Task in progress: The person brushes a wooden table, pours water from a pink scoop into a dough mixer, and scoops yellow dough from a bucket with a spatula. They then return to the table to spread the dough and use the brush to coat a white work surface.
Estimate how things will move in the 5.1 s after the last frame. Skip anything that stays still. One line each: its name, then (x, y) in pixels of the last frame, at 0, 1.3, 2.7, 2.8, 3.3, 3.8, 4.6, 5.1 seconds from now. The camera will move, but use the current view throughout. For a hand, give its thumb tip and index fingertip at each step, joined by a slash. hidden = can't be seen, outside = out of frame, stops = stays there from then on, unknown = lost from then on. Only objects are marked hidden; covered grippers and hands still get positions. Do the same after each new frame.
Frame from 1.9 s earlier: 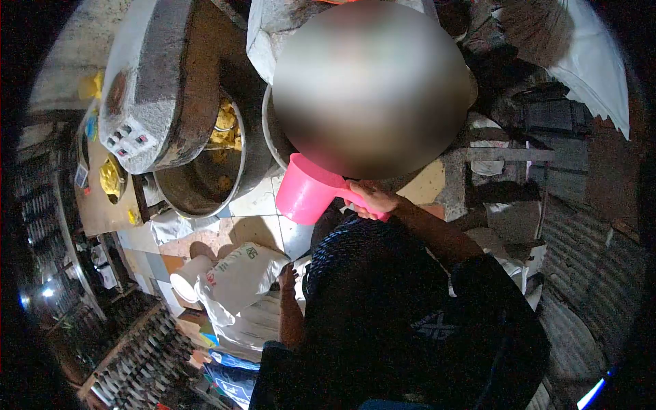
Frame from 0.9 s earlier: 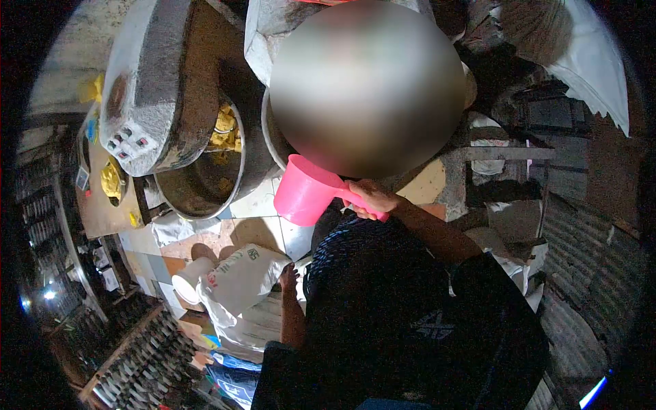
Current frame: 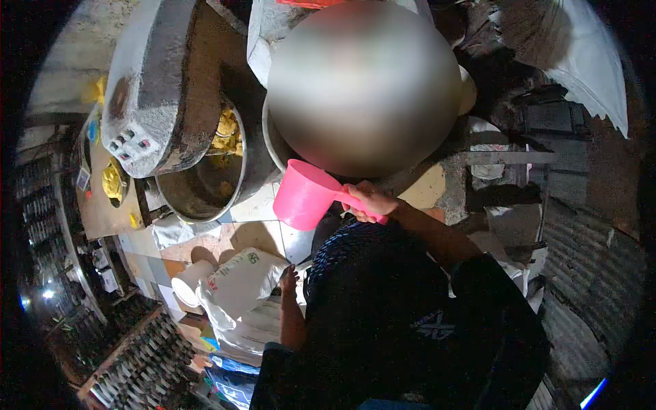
pink plastic water scoop: (308, 196) (311, 190) (104, 83) (105, 82) (105, 82) (105, 82) (105, 82) hidden
round white bucket lid: hidden hidden hidden hidden hidden (168, 223) (167, 244) (168, 261)
left hand: (290, 264)/(292, 263) (291, 266)/(292, 264) (247, 300)/(248, 298) (233, 290)/(237, 289) (177, 280)/(179, 279) (179, 247)/(183, 245) (184, 255)/(188, 255) (195, 279)/(199, 280)
right hand: (349, 184)/(348, 207) (352, 182)/(350, 204) (87, 86)/(93, 72) (59, 129)/(59, 113) (110, 191)/(111, 181) (127, 213)/(131, 213) (208, 225)/(209, 220) (199, 196)/(199, 192)

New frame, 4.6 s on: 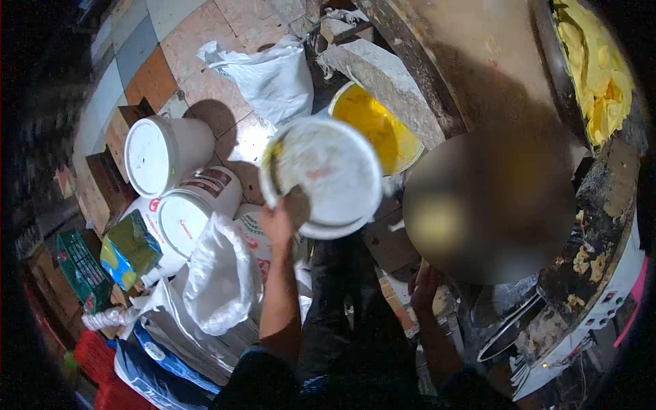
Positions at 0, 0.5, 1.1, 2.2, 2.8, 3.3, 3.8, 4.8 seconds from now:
round white bucket lid: (321, 177) (258, 194) (288, 165) (283, 169) (333, 146) (370, 126) (364, 128) (364, 128)
yellow-coated plastic spatula: hidden (384, 130) (371, 127) (360, 124) (418, 185) (417, 235) (371, 258) hidden
small lump of yellow dough: hidden hidden hidden (343, 117) (413, 167) (413, 222) (339, 273) hidden
left hand: (282, 197)/(283, 199) (245, 249)/(245, 250) (269, 219)/(261, 222) (264, 217)/(263, 216) (296, 182)/(304, 183) (356, 157)/(341, 155) (273, 205)/(268, 195) unknown
right hand: (420, 268)/(424, 259) (398, 152)/(401, 146) (382, 130)/(384, 127) (369, 126)/(378, 131) (431, 201)/(428, 212) (428, 250)/(425, 259) (413, 289)/(416, 295) unknown

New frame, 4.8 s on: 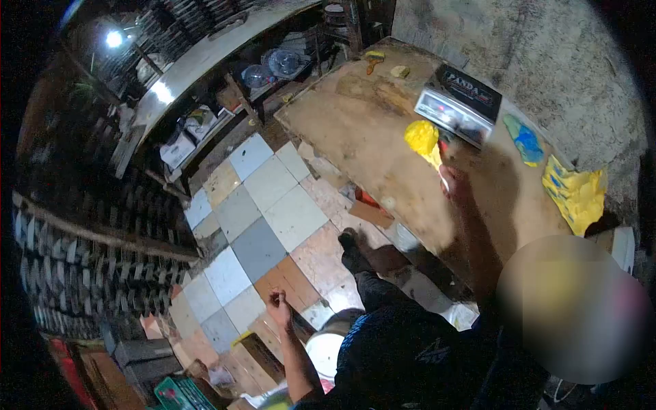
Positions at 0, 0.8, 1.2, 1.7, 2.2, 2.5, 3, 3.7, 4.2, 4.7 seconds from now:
yellow-coated plastic spatula: (429, 149) (407, 64) (397, 55) (395, 40) (397, 54) (393, 51) (446, 103) (554, 228) (583, 298) (528, 362)
small lump of yellow dough: (421, 135) (400, 51) (392, 43) (390, 31) (380, 55) stops
orange-handled brush: (373, 60) (373, 60) (367, 56) (357, 58) stops
left hand: (280, 289)/(277, 288) (370, 71)/(368, 70) (365, 58)/(364, 58) (357, 60)/(351, 56) (321, 89)/(315, 83) (290, 123)/(284, 122) (289, 201)/(289, 207) (297, 232)/(296, 228) (312, 228)/(307, 227) (350, 233)/(350, 237)
right hand: (441, 165)/(441, 177) (412, 71)/(414, 76) (401, 59)/(403, 66) (401, 49)/(405, 51) (402, 69)/(407, 69) (402, 60)/(402, 63) (443, 128)/(440, 131) (553, 329)/(555, 331) (568, 321)/(573, 319) (511, 366)/(510, 368)

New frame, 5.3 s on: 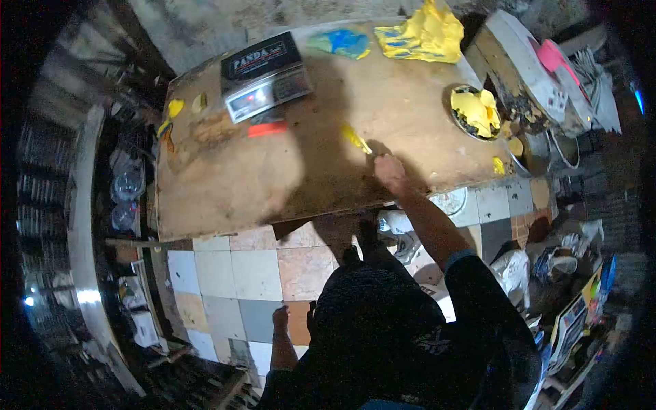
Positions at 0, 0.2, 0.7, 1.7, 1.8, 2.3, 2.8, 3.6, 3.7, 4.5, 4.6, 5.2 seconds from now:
yellow-coated plastic spatula: (357, 139) (369, 126) (388, 142) (440, 108) (411, 110) (227, 166) (128, 210) (85, 282) (89, 281) (72, 209) (75, 220) (73, 225)
left hand: (287, 303)/(287, 303) (292, 324)/(296, 326) (295, 302)/(298, 302) (303, 291)/(307, 295) (301, 299)/(302, 301) (297, 352)/(298, 352) (212, 326)/(213, 325) (161, 341)/(165, 347) (138, 344)/(142, 351) (113, 340)/(111, 345) (109, 336)/(106, 342) (85, 290)/(83, 294)
right hand: (379, 161)/(381, 153) (381, 161)/(386, 146) (408, 161)/(411, 156) (450, 134)/(452, 133) (426, 138)/(427, 132) (242, 190)/(243, 187) (139, 224)/(142, 226) (87, 280)/(87, 277) (89, 277)/(89, 274) (76, 215)/(76, 212) (78, 225)/(78, 222) (77, 230)/(78, 228)

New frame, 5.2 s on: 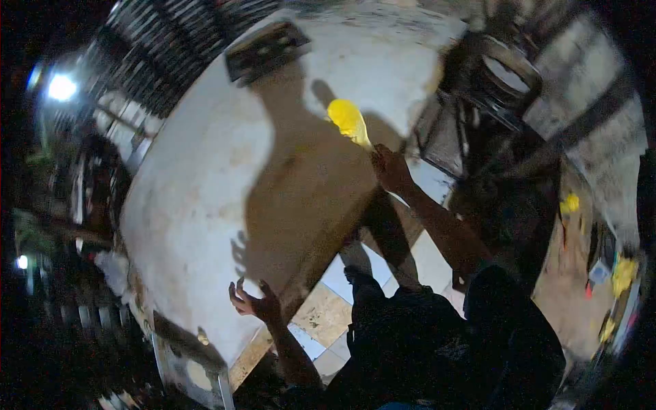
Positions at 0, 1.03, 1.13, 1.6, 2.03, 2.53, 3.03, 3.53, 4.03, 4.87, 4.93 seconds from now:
yellow-coated plastic spatula: (350, 123) (576, 379) (592, 366) hidden (608, 330) (605, 337) stops
orange-handled brush: (564, 212) (564, 212) (564, 212) (564, 212) (564, 212) (564, 212) (564, 212) (579, 240) (593, 327) (613, 294) (614, 290)
left hand: (260, 278)/(241, 279) (470, 303)/(465, 297) (488, 306)/(483, 300) (542, 318)/(539, 314) (509, 373)/(503, 372) (525, 344)/(526, 340) (478, 337)/(475, 336) (457, 362)/(452, 363) (579, 281)/(579, 276) (588, 294)/(590, 285) (587, 294)/(590, 285)
right hand: (376, 157)/(376, 153) (571, 376)/(571, 374) (583, 368)/(582, 367) (606, 346)/(607, 345) (606, 337)/(609, 336) (589, 303)/(590, 300) (575, 265)/(576, 256) (581, 254)/(581, 245) (593, 327)/(593, 327) (614, 293)/(614, 293) (614, 288)/(614, 288)

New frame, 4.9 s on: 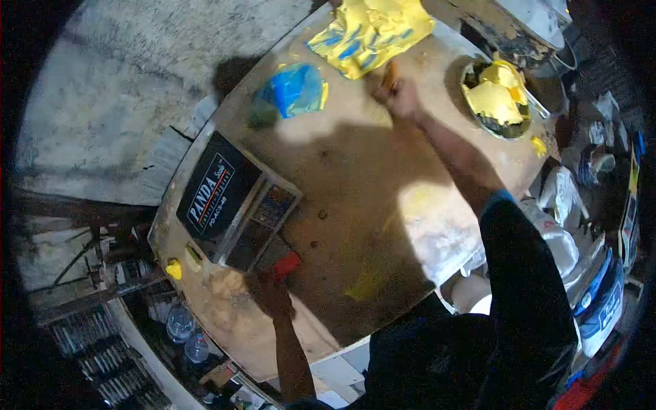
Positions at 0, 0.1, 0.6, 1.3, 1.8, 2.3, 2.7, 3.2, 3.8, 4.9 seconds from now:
orange-handled brush: (387, 87) (386, 69) (404, 61) (334, 342) (487, 155) (421, 94) (382, 128) (302, 162) (320, 285) (410, 186)
red-handled dough scraper: (282, 263) (282, 263) (284, 263) (291, 263) (286, 273) (296, 261) (288, 255) (276, 245) (272, 249) (272, 249)
left hand: (285, 276)/(268, 267) (285, 275)/(269, 267) (282, 279)/(271, 272) (296, 283)/(282, 273) (285, 289)/(270, 281) (297, 277)/(283, 269) (280, 271)/(269, 264) (262, 252)/(258, 251) (260, 327)/(254, 321) (317, 394)/(317, 395)
right hand: (377, 93)/(380, 89) (369, 82)/(373, 77) (386, 70)/(391, 66) (367, 307)/(365, 302) (478, 164)/(478, 162) (414, 101)/(412, 95) (376, 115)/(373, 112) (296, 158)/(299, 150) (317, 287)/(320, 274) (391, 195)/(396, 189)

